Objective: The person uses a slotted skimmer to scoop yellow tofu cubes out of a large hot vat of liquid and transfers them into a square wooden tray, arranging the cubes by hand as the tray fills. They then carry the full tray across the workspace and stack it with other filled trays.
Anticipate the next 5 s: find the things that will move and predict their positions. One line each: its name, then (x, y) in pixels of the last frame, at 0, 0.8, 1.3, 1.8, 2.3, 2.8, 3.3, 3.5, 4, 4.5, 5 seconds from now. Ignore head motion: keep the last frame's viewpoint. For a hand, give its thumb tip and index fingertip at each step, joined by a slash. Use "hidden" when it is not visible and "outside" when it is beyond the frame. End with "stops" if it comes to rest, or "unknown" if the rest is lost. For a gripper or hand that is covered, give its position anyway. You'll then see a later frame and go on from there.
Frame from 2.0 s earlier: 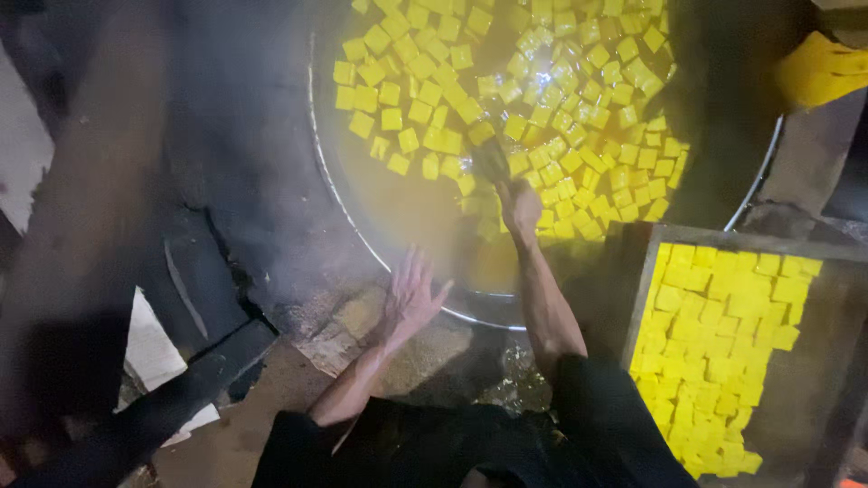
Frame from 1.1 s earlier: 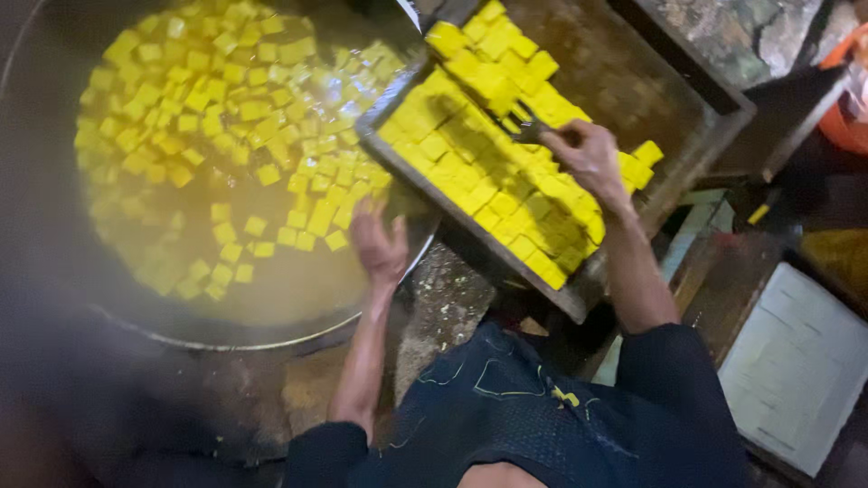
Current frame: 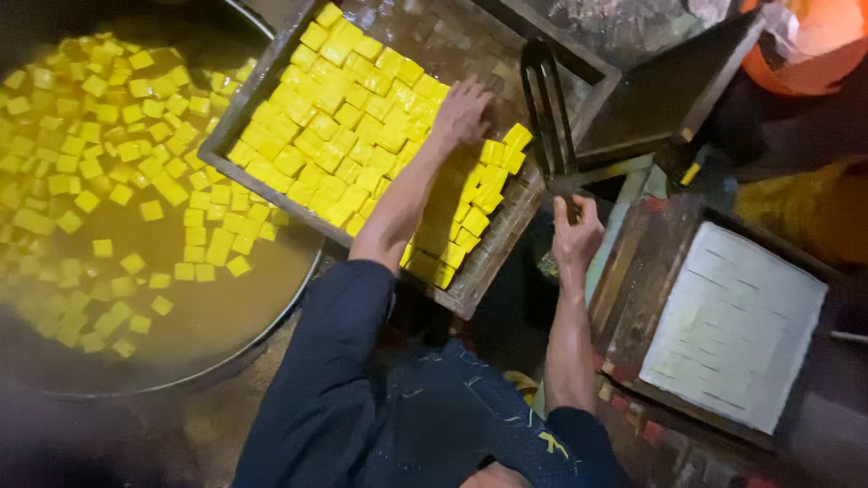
slotted metal skimmer: (549, 119) (182, 223) (88, 181) (295, 106) (539, 127) (568, 129) (527, 128) (557, 109) (173, 231) (133, 231) (19, 216)
scoop of yellow tofu cubes: hidden hidden (50, 159) (239, 56) (488, 114) (480, 117) hidden hidden hidden hidden hidden
scoop of yellow tofu cubes: hidden hidden hidden hidden hidden hidden hidden hidden hidden (96, 233) outside
left hand: (491, 123)/(495, 88) (228, 311)/(198, 310) (235, 315)/(209, 315) (231, 335)/(205, 332) (272, 231)/(257, 221) (472, 110)/(479, 71) (464, 127)/(479, 94) (379, 178)/(375, 150) (205, 297)/(177, 295) (227, 303)/(210, 305) (236, 307)/(222, 308)
right hand: (560, 194)/(570, 195) (220, 234)/(245, 234) (118, 204)/(144, 209) (368, 165)/(374, 158) (575, 167)/(595, 162) (604, 182)/(621, 177) (580, 169)/(595, 159) (594, 157)/(606, 149) (228, 239)/(249, 238) (156, 246)/(183, 242) (38, 221)/(68, 214)

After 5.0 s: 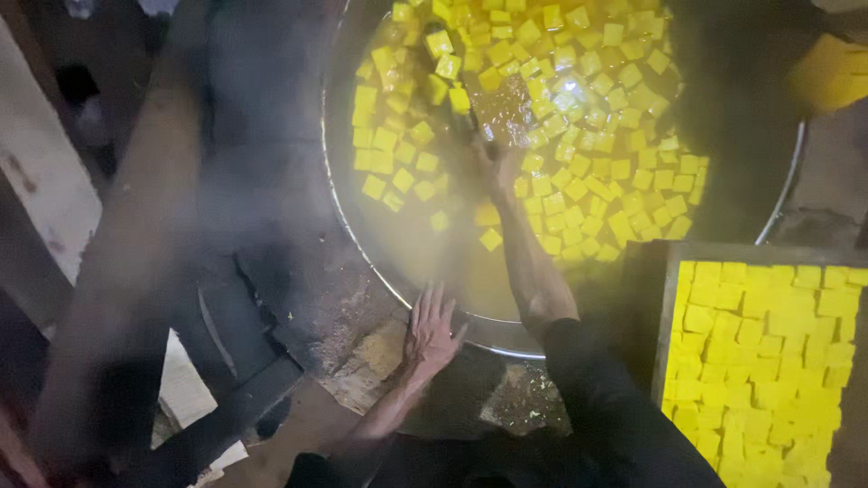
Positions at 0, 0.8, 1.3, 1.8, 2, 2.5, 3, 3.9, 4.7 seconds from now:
slotted metal skimmer: (460, 98) (865, 391) outside outside outside (555, 224) (545, 131) (503, 119) (860, 401)
scoop of yellow tofu cubes: (449, 68) outside outside outside hidden hidden hidden hidden hidden
scoop of yellow tofu cubes: hidden hidden hidden hidden hidden hidden (542, 107) (497, 102) (848, 356)
left hand: (469, 324)/(450, 298) (472, 299)/(469, 279) (807, 332)/(832, 322) (840, 362)/(860, 345) (658, 335)/(672, 315) (466, 320)/(450, 290) (463, 328)/(448, 298) (459, 323)/(444, 299) (666, 393)/(674, 366)
right hand: (468, 122)/(477, 129) (852, 452)/(846, 455) (854, 438)/outside outside (836, 480)/(832, 479) (559, 265)/(558, 274) (545, 154)/(545, 167) (514, 167)/(517, 172) (826, 481)/(824, 478)

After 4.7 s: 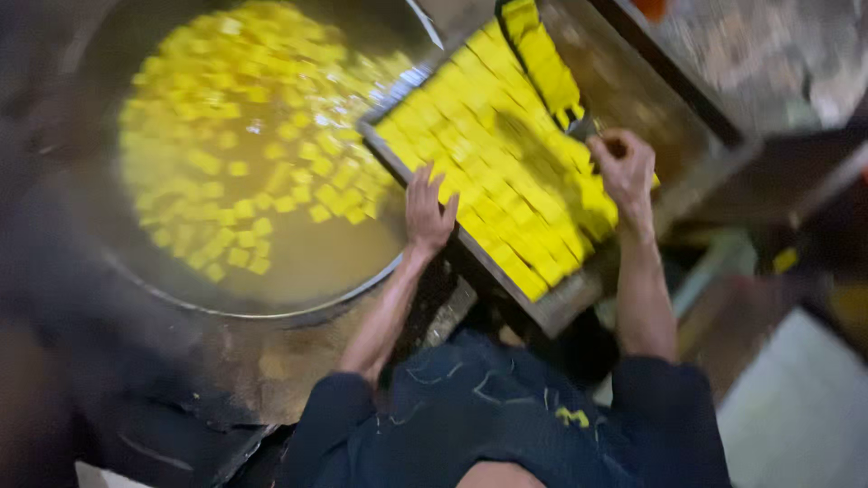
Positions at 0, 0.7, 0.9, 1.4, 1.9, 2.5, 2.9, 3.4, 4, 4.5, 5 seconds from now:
slotted metal skimmer: (547, 75) (619, 93) (620, 108) (467, 85) (310, 182) (232, 144) (256, 197) (138, 153) (519, 117) (585, 59) (570, 33)
scoop of yellow tofu cubes: (540, 57) (581, 86) (579, 88) hidden hidden hidden hidden hidden hidden hidden hidden
scoop of yellow tofu cubes: hidden hidden hidden hidden hidden (184, 131) (230, 199) (105, 142) (509, 103) (591, 47) (550, 25)
left hand: (458, 191)/(442, 170) (497, 192)/(478, 166) (499, 190)/(478, 166) (408, 185)/(386, 167) (309, 282)/(287, 276) (325, 287)/(310, 282) (323, 287)/(310, 284) (317, 288)/(303, 284) (355, 260)/(332, 247) (506, 223)/(487, 195) (505, 218)/(484, 192)
right hand: (591, 141)/(596, 141) (632, 146)/(648, 140) (623, 156)/(637, 152) (496, 169)/(496, 163) (332, 197)/(353, 198) (269, 169)/(286, 179) (283, 211)/(297, 213) (186, 173)/(205, 179) (566, 181)/(575, 181) (617, 102)/(627, 106) (583, 83)/(592, 73)

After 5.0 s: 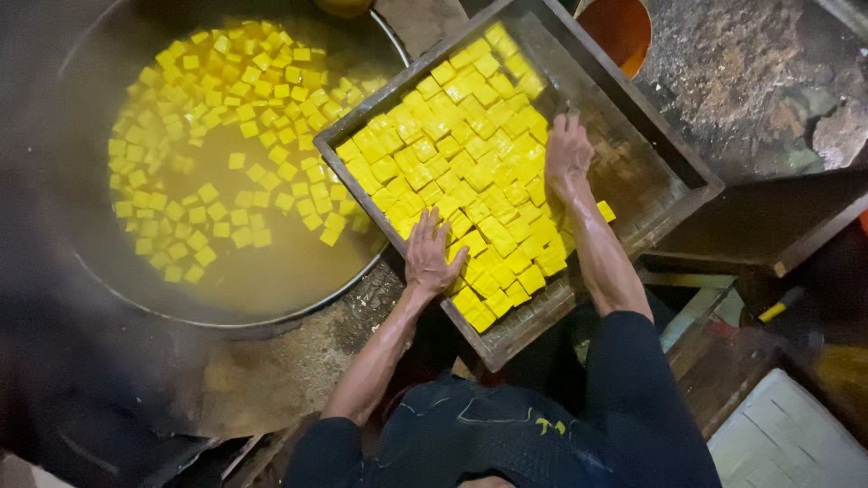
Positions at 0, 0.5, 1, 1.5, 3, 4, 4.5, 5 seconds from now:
slotted metal skimmer: (542, 70) (674, 239) hidden hidden (170, 145) (623, 198) (638, 197) (475, 116)
square wooden tray: (518, 169) (518, 169) (509, 178) (511, 190) stops
scoop of yellow tofu cubes: hidden hidden hidden hidden (153, 128) (575, 192) (563, 186) hidden
left hand: (467, 248)/(449, 220) (331, 158)/(308, 145) (337, 122)/(354, 149) (333, 156)/(352, 166) (274, 289)/(244, 277) (356, 228)/(346, 211) (604, 189)/(605, 170) (413, 223)/(406, 206)
right hand: (556, 120)/(564, 111) (647, 251)/(674, 254) (587, 309)/(576, 299) (593, 313)/(590, 309) (202, 183)/(211, 193) (645, 254)/(664, 256) (656, 259)/(669, 258) (498, 207)/(497, 212)

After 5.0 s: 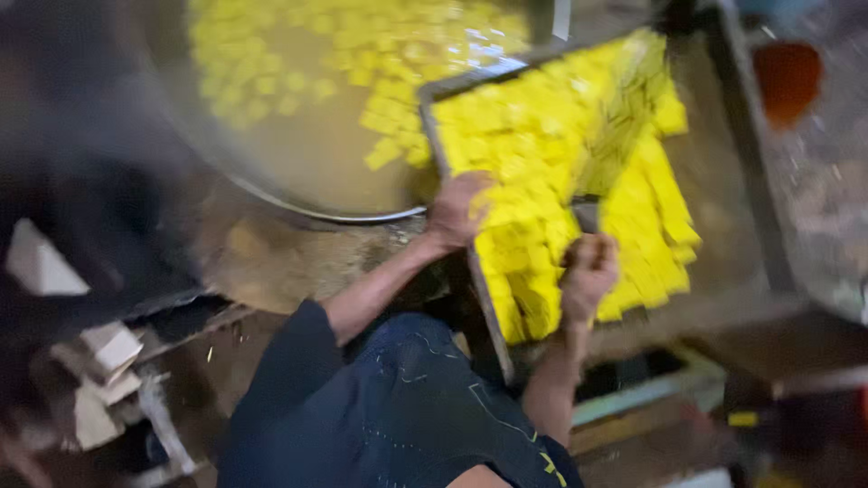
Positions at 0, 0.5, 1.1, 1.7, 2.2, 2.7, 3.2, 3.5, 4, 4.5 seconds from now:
slotted metal skimmer: (618, 129) (372, 102) (433, 22) (722, 345) (740, 339) (755, 367) (751, 354) (747, 349) (740, 354) (738, 342)
scoop of yellow tofu cubes: hidden hidden outside (742, 306) (687, 293) stops
left hand: (488, 204)/(490, 182) (360, 204)/(346, 193) (333, 206)/(323, 197) (642, 251)/(666, 235) (654, 254)/(682, 227) (663, 242)/(676, 228) (678, 238)/(699, 227) (648, 221)/(657, 215) (676, 252)/(682, 235) (659, 223)/(679, 209)
right hand: (585, 235)/(579, 238) (378, 129)/(394, 143) (456, 156)/(460, 149) (709, 420)/(717, 426) (735, 408)/(756, 421) (769, 434)/(791, 440) (764, 425)/(786, 433) (756, 421)/(777, 431) (741, 424)/(765, 429) (735, 408)/(758, 415)

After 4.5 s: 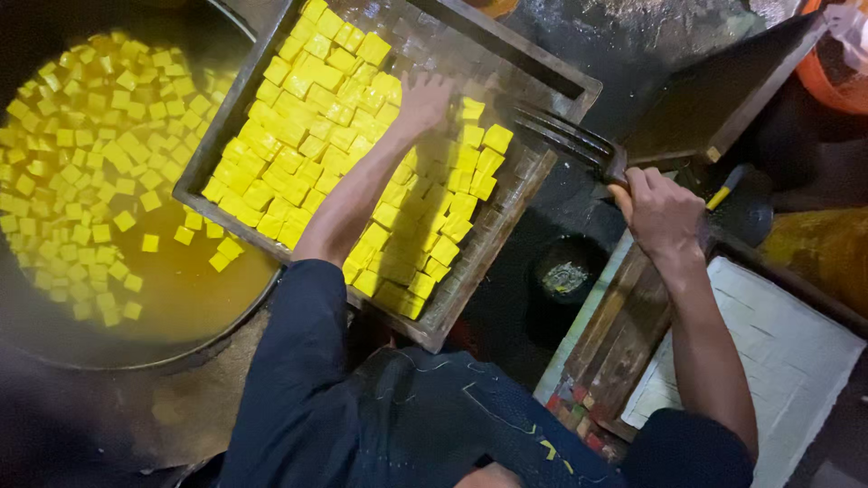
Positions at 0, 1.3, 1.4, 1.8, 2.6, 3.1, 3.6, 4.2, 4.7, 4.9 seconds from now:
slotted metal skimmer: (567, 138) (568, 130) (564, 152) (297, 113) (219, 218) (162, 182) (92, 172) (171, 223) (14, 216) (10, 179)
scoop of yellow tofu cubes: hidden hidden hidden hidden hidden (150, 178) (69, 163) (174, 223) (6, 212) outside
left hand: (452, 104)/(456, 80) (391, 145)/(394, 137) (347, 150)/(349, 145) (195, 256)/(199, 272) (229, 326)/(217, 324) (239, 328)/(232, 326) (234, 326)/(229, 324) (235, 321)/(229, 319) (228, 325)/(223, 324) (227, 332)/(219, 329)
right hand: (611, 190)/(632, 179) (608, 187)/(629, 181) (615, 201)/(636, 190) (385, 190)/(384, 177) (248, 237)/(272, 234) (185, 195)/(210, 193) (132, 190)/(149, 188) (195, 230)/(224, 228) (69, 227)/(92, 231) (96, 195)/(118, 201)

